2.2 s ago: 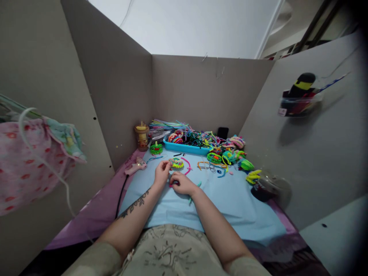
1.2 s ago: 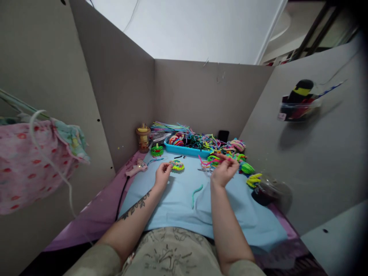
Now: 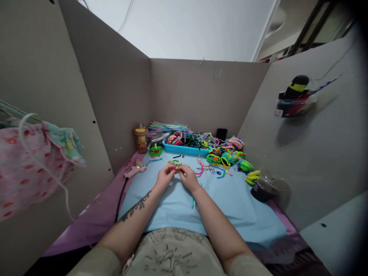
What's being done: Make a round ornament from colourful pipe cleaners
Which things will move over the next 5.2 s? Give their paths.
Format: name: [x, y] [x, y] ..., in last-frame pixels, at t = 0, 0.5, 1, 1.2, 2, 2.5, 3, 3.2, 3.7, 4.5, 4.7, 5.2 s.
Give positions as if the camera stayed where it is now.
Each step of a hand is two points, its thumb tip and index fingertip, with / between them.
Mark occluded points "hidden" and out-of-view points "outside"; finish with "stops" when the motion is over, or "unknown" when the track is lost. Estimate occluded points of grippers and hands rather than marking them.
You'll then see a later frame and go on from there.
left hand: [177, 170]/[177, 168] [178, 171]/[177, 170] [178, 171]/[175, 170] [178, 171]/[175, 170] [177, 170]/[177, 171] [177, 171]/[177, 170] [177, 171]/[177, 173] [178, 171]/[178, 174] [178, 170]/[177, 173] [178, 171]/[175, 175] [178, 172]/[176, 175] [178, 169]/[178, 172]

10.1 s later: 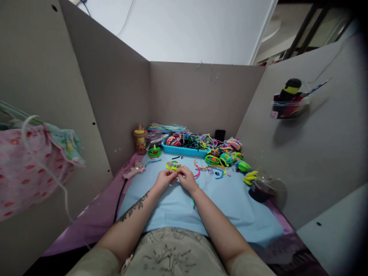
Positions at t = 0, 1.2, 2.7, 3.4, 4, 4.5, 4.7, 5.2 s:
left hand: [178, 172]/[177, 176] [172, 168]/[172, 174] [173, 170]/[176, 170] stops

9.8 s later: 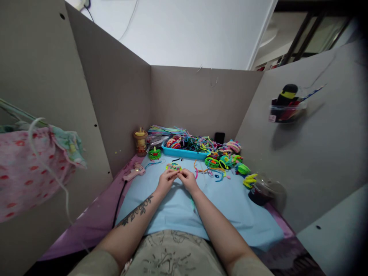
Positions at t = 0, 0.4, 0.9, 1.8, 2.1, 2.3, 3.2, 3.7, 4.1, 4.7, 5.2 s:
pink pipe cleaner: [195, 176] [191, 172] [188, 170] [195, 175] [194, 172] [194, 174] [197, 177] [196, 175] [194, 176] [194, 176] [178, 174]

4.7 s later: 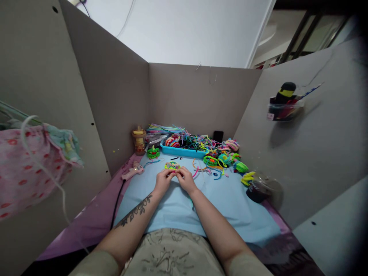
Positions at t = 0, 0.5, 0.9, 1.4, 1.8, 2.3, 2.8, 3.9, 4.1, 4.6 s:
pink pipe cleaner: [193, 175] [176, 173] stops

